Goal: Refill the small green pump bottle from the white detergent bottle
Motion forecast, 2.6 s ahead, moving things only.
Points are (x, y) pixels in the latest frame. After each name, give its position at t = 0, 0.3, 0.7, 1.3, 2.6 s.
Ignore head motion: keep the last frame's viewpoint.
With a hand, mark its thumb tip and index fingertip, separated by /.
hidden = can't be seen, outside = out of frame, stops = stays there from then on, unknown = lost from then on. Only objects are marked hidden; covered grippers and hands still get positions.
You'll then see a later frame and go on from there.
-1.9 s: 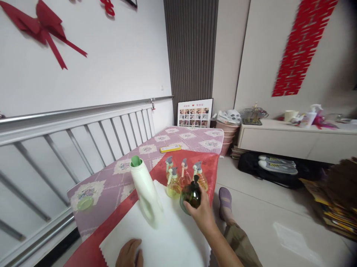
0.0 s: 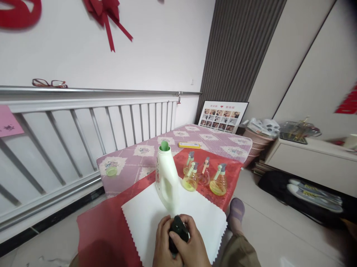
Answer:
right hand: (175, 233)/(178, 222) (175, 236)/(176, 218) (176, 233)/(174, 220) (173, 234)/(176, 214) (177, 233)/(174, 226)

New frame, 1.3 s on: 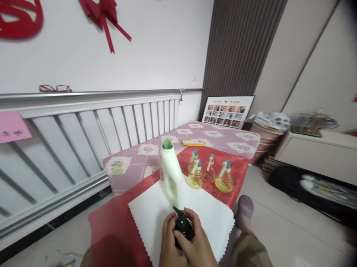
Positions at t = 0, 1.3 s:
right hand: (179, 230)/(181, 211) (182, 230)/(179, 222)

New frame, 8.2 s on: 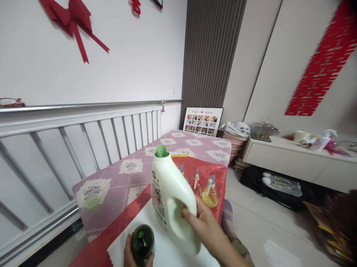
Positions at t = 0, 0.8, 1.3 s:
small dark green bottle: (142, 243) (149, 238) (162, 242)
white detergent bottle: (173, 203) (217, 233) (211, 240)
left hand: (146, 248)/(127, 234) (152, 250)/(134, 227) (165, 260)/(151, 230)
right hand: (181, 208)/(178, 198) (230, 232)/(217, 219) (226, 238)/(216, 232)

